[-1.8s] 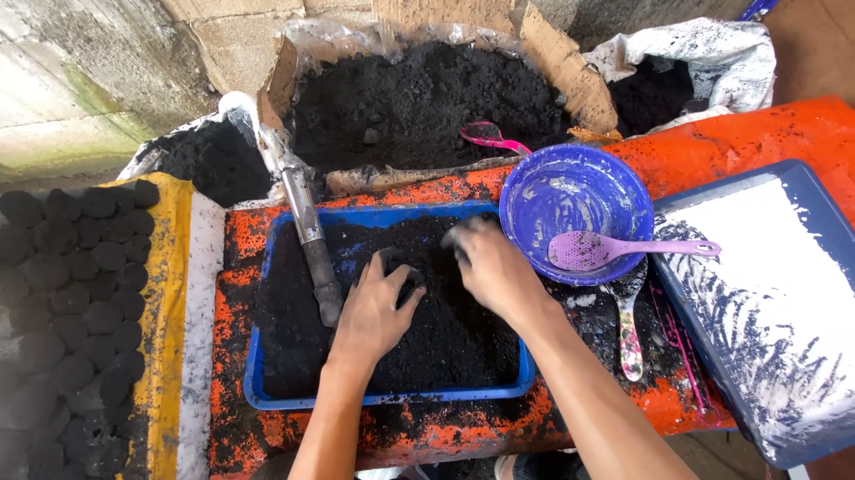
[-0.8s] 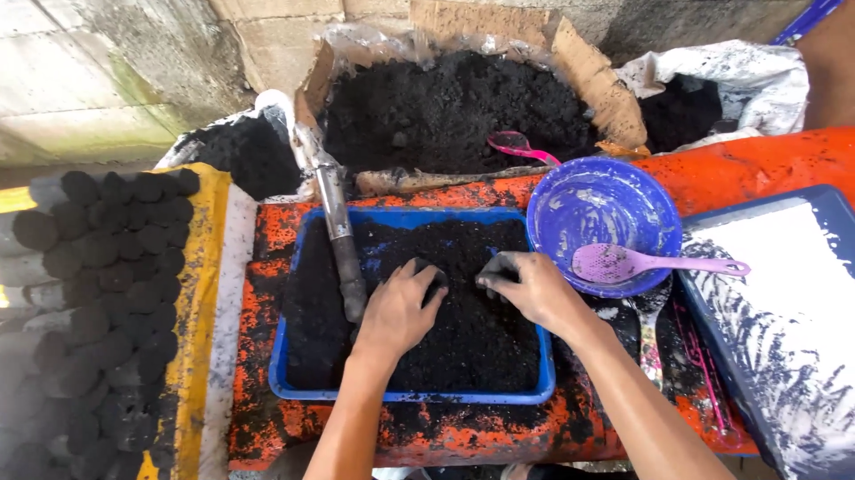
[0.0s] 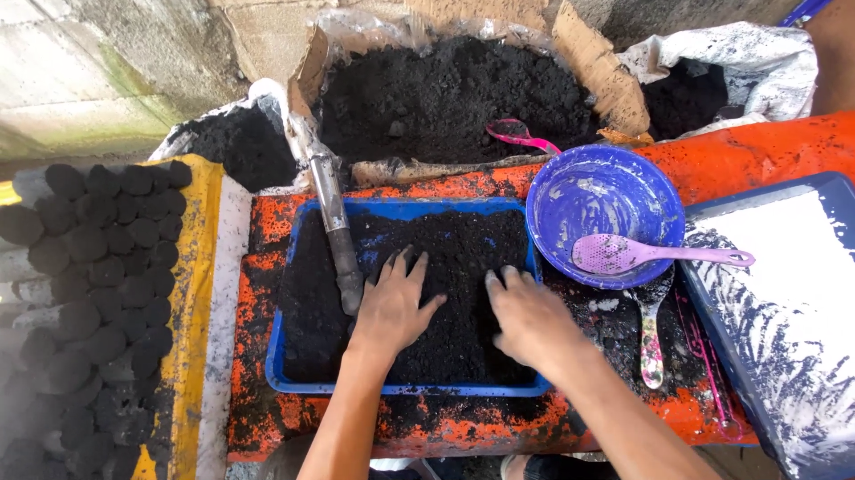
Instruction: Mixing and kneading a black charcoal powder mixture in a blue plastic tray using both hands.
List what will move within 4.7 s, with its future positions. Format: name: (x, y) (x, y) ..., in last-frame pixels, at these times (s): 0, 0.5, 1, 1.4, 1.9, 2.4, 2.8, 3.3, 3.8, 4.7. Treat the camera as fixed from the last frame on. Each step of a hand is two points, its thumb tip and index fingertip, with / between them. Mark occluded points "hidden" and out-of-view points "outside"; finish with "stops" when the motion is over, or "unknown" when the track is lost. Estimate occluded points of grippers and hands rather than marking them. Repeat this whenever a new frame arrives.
black charcoal powder mixture: (448, 300) (452, 303) (447, 302) (429, 296) (441, 302) (440, 301) (440, 289) (444, 293) (447, 301) (451, 292)
left hand: (441, 298)/(425, 257) (443, 283)/(438, 262) (461, 280)/(431, 256) (433, 251)/(412, 253) (440, 265)/(425, 244) (460, 273)/(427, 249) (436, 253)/(420, 249) (429, 248)/(431, 255) (439, 263)/(424, 260) (448, 268)/(428, 255)
right hand: (504, 348)/(492, 288) (476, 295)/(476, 267) (444, 384)/(470, 292) (453, 308)/(438, 262) (475, 306)/(464, 266) (442, 372)/(464, 272) (458, 297)/(447, 255) (465, 283)/(462, 257) (474, 291)/(475, 259) (468, 284)/(469, 244)

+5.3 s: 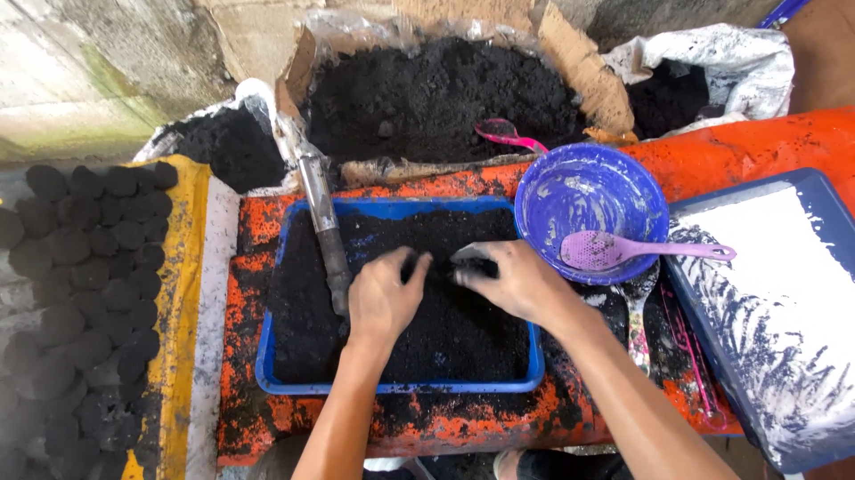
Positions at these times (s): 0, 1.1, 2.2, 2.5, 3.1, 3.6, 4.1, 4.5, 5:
black charcoal powder mixture: (436, 296) (429, 287) (430, 290) (422, 286) (437, 295) (433, 290) (441, 283) (441, 293) (441, 295)
left hand: (423, 256)/(410, 255) (396, 237)/(401, 243) (428, 256)/(421, 253) (370, 241)/(373, 261) (434, 258)/(417, 253) (451, 261)/(426, 240) (426, 253)/(421, 253) (429, 253)/(424, 263) (435, 255)/(410, 228)
right hand: (461, 280)/(454, 262) (462, 271)/(461, 243) (455, 320)/(440, 270) (455, 288)/(444, 261) (452, 279)/(457, 254) (427, 324)/(453, 267) (456, 275)/(454, 268) (446, 264)/(457, 262) (463, 353)/(460, 253)

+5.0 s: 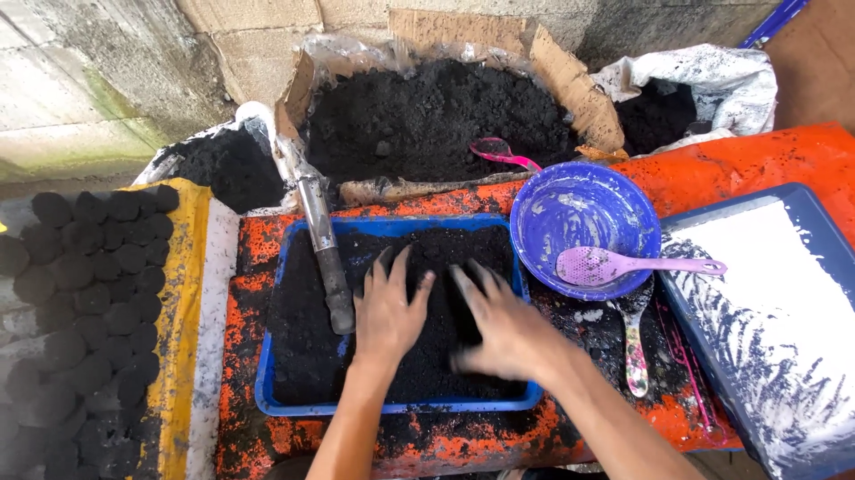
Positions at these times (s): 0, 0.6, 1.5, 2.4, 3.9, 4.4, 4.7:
black charcoal powder mixture: (438, 313) (430, 298) (429, 311) (437, 295) (437, 311) (432, 304) (434, 302)
left hand: (432, 274)/(407, 247) (423, 269)/(415, 266) (421, 278)/(414, 283) (430, 273)/(419, 268) (441, 287)/(403, 262) (423, 266)/(422, 261) (417, 259)/(416, 268)
right hand: (461, 372)/(457, 272) (449, 298)/(444, 278) (441, 306)/(442, 302) (432, 285)/(439, 271) (454, 400)/(462, 291) (447, 318)/(428, 275) (442, 307)/(446, 301)

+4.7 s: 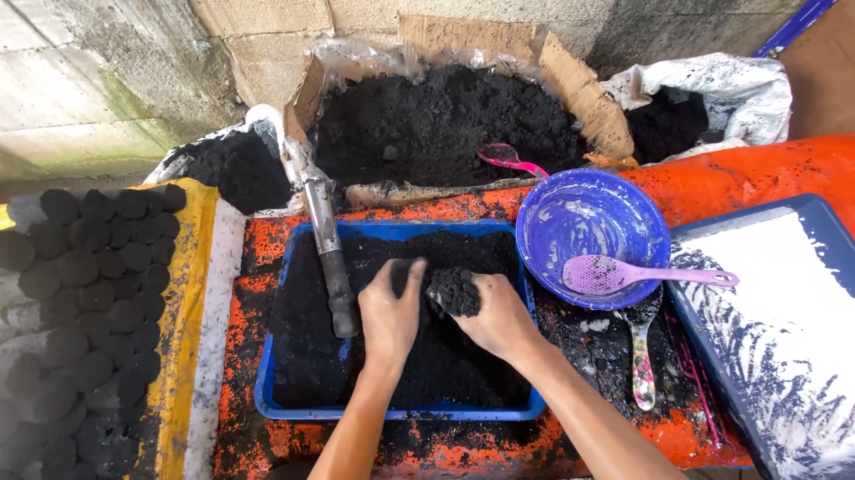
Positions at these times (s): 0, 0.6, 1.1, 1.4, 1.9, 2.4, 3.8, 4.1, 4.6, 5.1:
left hand: (419, 263)/(419, 272) (431, 275)/(421, 281) (434, 281)/(419, 271) (449, 295)/(416, 262) (418, 275)/(420, 261) (426, 294)/(421, 279) (433, 278)/(428, 268) (437, 282)/(428, 287) (453, 293)/(419, 273) (406, 264)/(414, 268)
right hand: (444, 312)/(448, 307) (457, 325)/(448, 284) (469, 365)/(470, 308) (433, 398)/(455, 290) (456, 304)/(455, 274) (461, 310)/(457, 287) (455, 309)/(454, 283) (448, 293)/(453, 273) (434, 390)/(462, 293) (439, 334)/(428, 297)

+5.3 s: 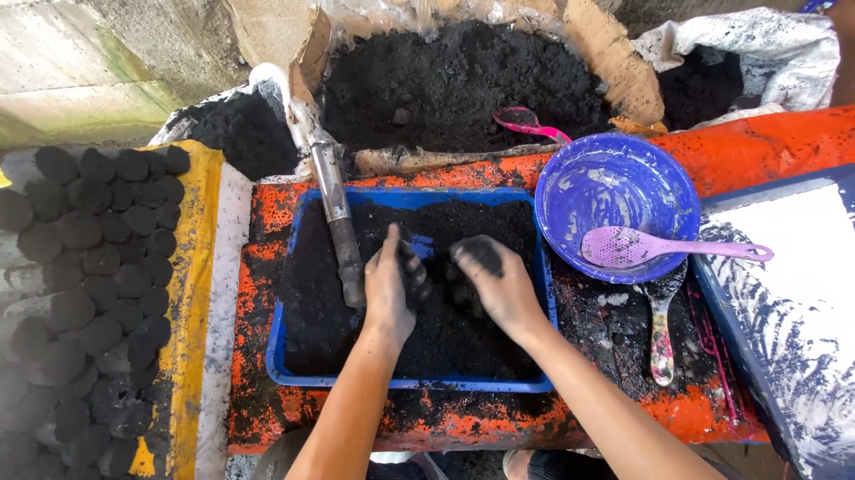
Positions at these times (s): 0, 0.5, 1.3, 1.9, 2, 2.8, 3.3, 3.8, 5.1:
left hand: (394, 225)/(412, 254) (432, 228)/(440, 270) (470, 267)/(433, 240) (399, 242)/(424, 266) (411, 236)/(431, 254) (447, 251)/(436, 242) (474, 251)/(447, 227) (419, 234)/(436, 259) (466, 254)/(446, 229)
right hand: (456, 257)/(456, 251) (454, 250)/(465, 276) (447, 366)/(466, 281) (467, 268)/(472, 271) (467, 273)/(478, 282) (481, 286)/(485, 270) (442, 331)/(465, 262) (468, 280)/(470, 255) (449, 318)/(459, 261)

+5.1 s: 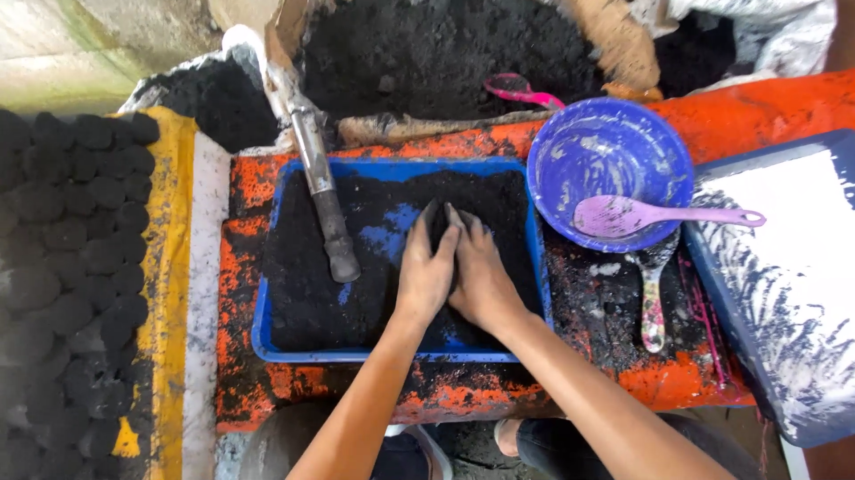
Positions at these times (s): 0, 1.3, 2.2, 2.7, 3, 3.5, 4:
black charcoal powder mixture: (438, 260) (434, 268) (350, 273) (442, 291) (433, 290) (485, 304) (489, 294)
left hand: (456, 229)/(436, 205) (425, 222)/(389, 197) (395, 296)/(383, 252) (508, 257)/(490, 218) (502, 249)/(513, 248) (487, 245)/(462, 234) (548, 320)/(531, 239)
right hand: (439, 295)/(450, 238) (446, 240)/(466, 189) (406, 322)/(401, 248) (550, 322)/(538, 290) (556, 312)/(552, 283) (554, 341)/(541, 324) (560, 324)/(578, 247)

